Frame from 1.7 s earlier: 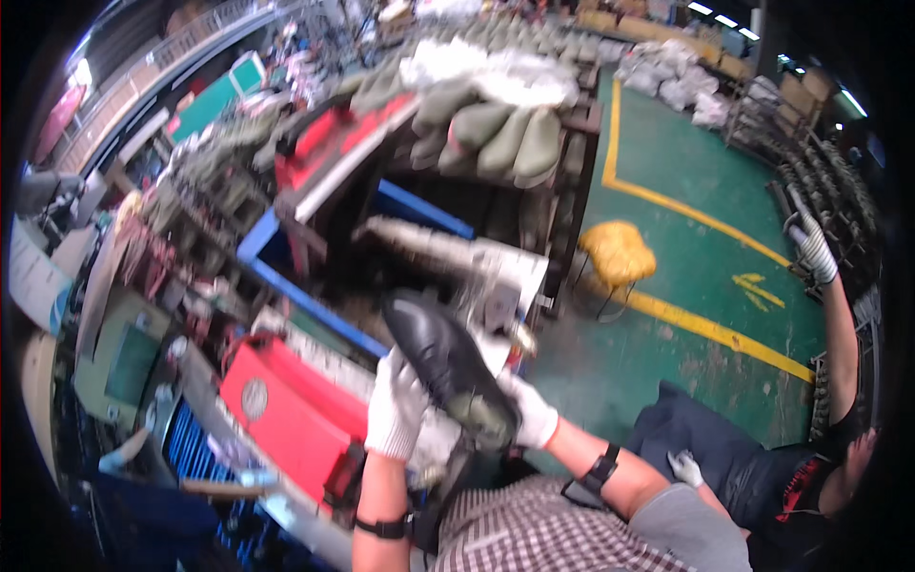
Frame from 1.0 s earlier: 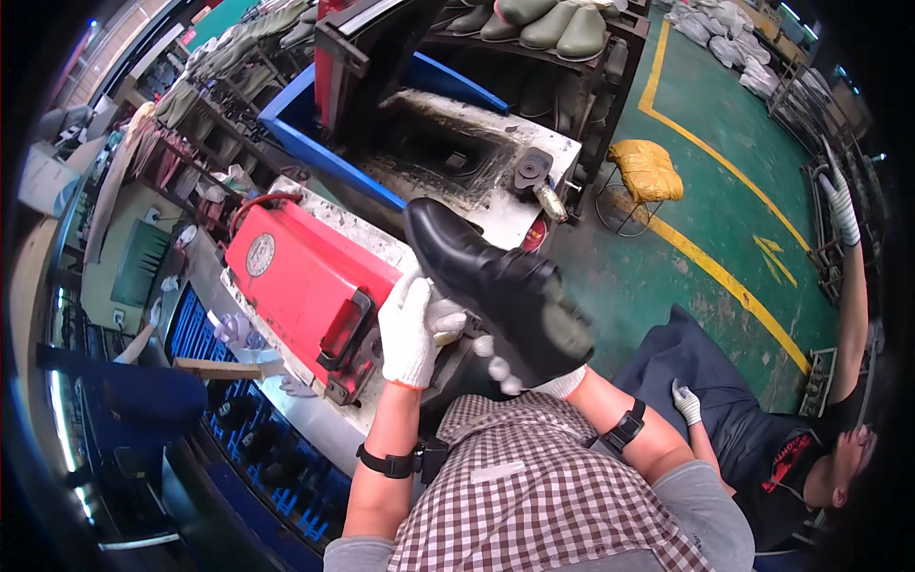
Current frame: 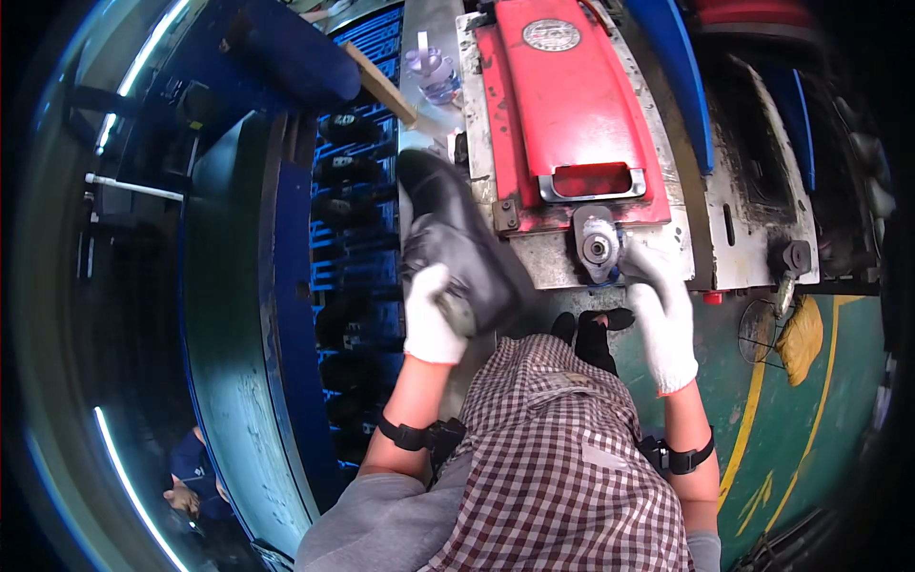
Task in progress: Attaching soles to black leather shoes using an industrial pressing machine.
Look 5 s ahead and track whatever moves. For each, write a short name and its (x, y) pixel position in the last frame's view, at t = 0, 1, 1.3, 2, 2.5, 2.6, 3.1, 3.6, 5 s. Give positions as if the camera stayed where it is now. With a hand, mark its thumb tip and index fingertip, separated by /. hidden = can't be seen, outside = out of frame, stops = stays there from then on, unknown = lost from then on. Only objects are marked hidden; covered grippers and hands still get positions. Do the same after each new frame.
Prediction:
black leather shoe: hidden hidden hidden hidden (599, 226) (675, 187) (774, 119) (752, 101) hidden
red press lid: (743, 17) (743, 17) (743, 17) (743, 17) (743, 17) (743, 17) (743, 17) (760, 13) (749, 118)
left hand: (439, 267)/(451, 241) (608, 225)/(616, 205) (623, 255)/(633, 229) (632, 271)/(645, 230) (602, 238)/(601, 174) (640, 239)/(645, 166) unknown
right hand: (628, 294)/(628, 250) (705, 345)/(706, 327) (682, 355)/(682, 336) (686, 303)/(684, 281) (638, 275)/(642, 179) (688, 265)/(699, 173) (769, 151)/(779, 128) (752, 150)/(754, 119) (765, 297)/(757, 287)

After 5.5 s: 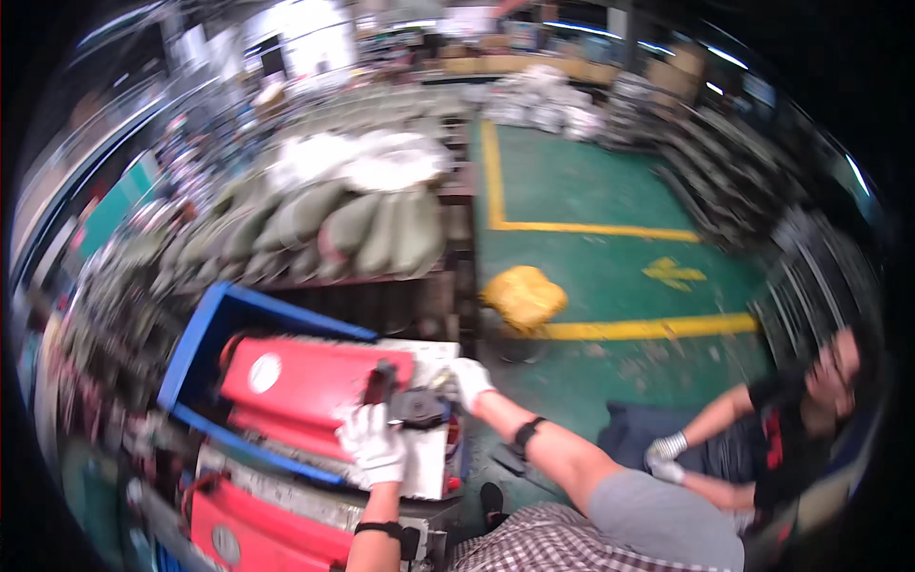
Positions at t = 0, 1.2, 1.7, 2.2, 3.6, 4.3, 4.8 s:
left hand: (390, 432)/(379, 406) outside/(333, 562) (405, 536)/(394, 513) (424, 533)/(407, 508) (399, 482)/(363, 453) (402, 475)/(358, 446) (388, 466)/(344, 441)
right hand: (447, 362)/(440, 368) (525, 507)/(524, 495) outside (427, 520)/(425, 517) (410, 545)/(407, 523) stops

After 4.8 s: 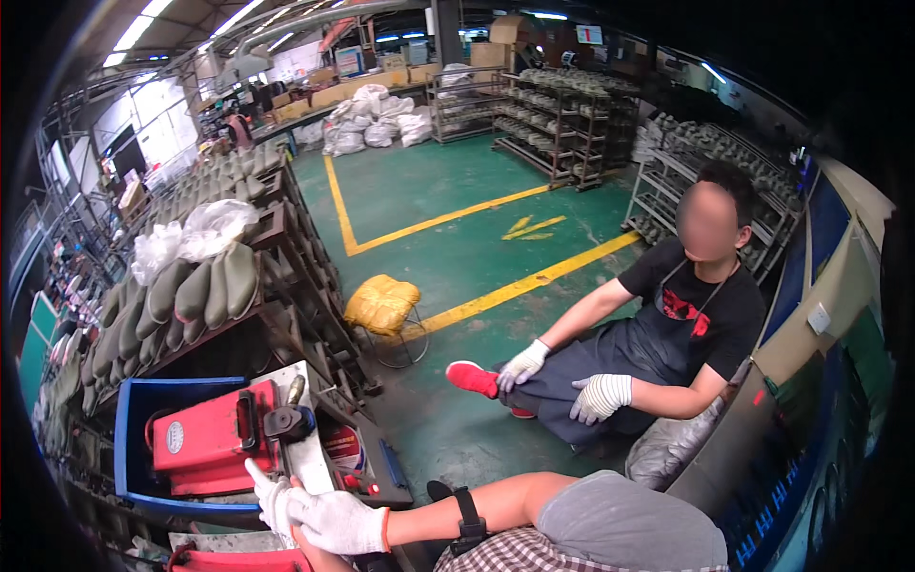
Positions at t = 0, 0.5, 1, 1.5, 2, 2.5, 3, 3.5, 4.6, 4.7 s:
left hand: (285, 480)/(241, 466) (289, 484)/(248, 471) (281, 480)/(237, 467) (267, 493)/(275, 475) (317, 515)/(312, 496) (293, 495)/(276, 479) (308, 501)/(301, 486) (338, 497)/(324, 483) (277, 547)/(260, 536) (274, 558)/(255, 553)
right hand: (306, 528)/(294, 511) (308, 530)/(298, 511) (299, 528)/(290, 504) (311, 525)/(303, 506) (323, 495)/(314, 480) (304, 540)/(306, 538) (317, 524)/(305, 504) (344, 528)/(338, 520) (456, 495)/(452, 484) (459, 494)/(456, 483)

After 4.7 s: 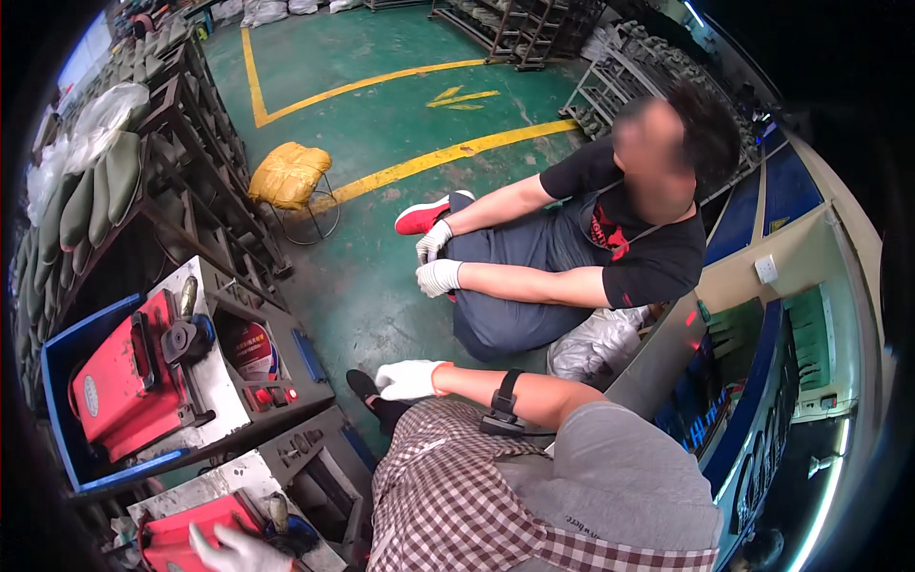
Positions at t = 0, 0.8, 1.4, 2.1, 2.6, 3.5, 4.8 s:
black leather shoe: hidden hidden hidden (252, 565) outside outside hidden
red press lid: (193, 541) (193, 541) (211, 567) (178, 558) outside stops
latch with brass handle: (283, 523) (283, 523) (286, 545) (308, 548) stops
left hand: (212, 522)/(194, 520) (238, 547)/(240, 550) (250, 534)/(262, 548) unknown
right hand: (379, 399)/(373, 385) (276, 497)/(267, 480) (310, 530)/(305, 506) (251, 560)/(235, 538) outside/(222, 563) (293, 549)/(283, 552) outside

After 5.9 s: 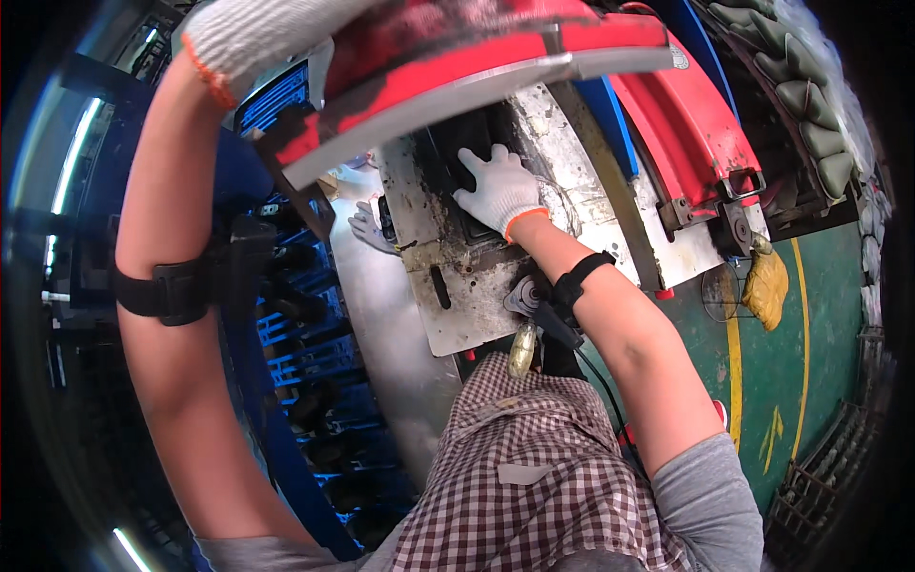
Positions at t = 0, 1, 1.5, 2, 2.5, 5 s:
black leather shoe: hidden hidden hidden hidden (671, 126) (352, 344)
red press lid: (693, 122) (693, 122) (693, 122) (688, 109) (713, 26) (644, 6)
red press lid: (465, 64) (479, 149) (497, 169) stops
latch with brass handle: (525, 315) (540, 305) (550, 296) stops
left hand: outside (535, 254)/(526, 235) (623, 221)/(627, 201) (700, 238)/(719, 209) (777, 52)/(773, 14) (333, 333)/(337, 331)
right hand: (465, 192)/(471, 153) (548, 323)/(533, 337) (753, 229)/(757, 225) (739, 272)/(744, 265) (671, 152)/(691, 120) (556, 314)/(547, 292)

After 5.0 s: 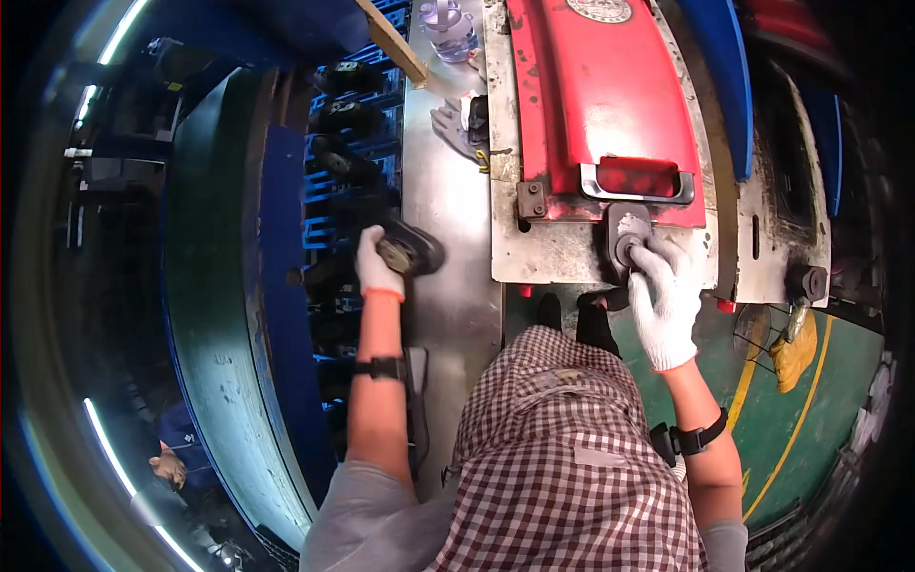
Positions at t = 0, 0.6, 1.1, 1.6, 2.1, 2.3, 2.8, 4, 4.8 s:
black leather shoe: (393, 243) (340, 273) (327, 278) hidden hidden hidden hidden hidden hidden
black leather shoe: hidden (340, 324) (304, 325) (409, 266) (774, 202) (808, 161) (792, 138) hidden hidden
red press lid: (786, 21) (786, 21) (786, 21) (786, 21) (786, 21) (786, 21) hidden (801, 142) (823, 159)
latch with brass handle: (803, 293) (803, 293) (803, 293) (803, 293) (803, 293) hidden hidden (797, 286) (800, 262)
left hand: (377, 226)/(382, 225) (353, 254)/(345, 261) (304, 270)/(315, 265) (388, 334)/(408, 258) (769, 224)/(683, 100) (817, 132)/(756, 10) unknown
right hand: (637, 278)/(638, 252) (653, 278)/(644, 258) (643, 271)/(635, 254) (637, 283)/(640, 256) (767, 259)/(780, 219) (800, 193)/(813, 177) (783, 175)/(791, 152) (776, 317)/(770, 300) (712, 345)/(712, 331)

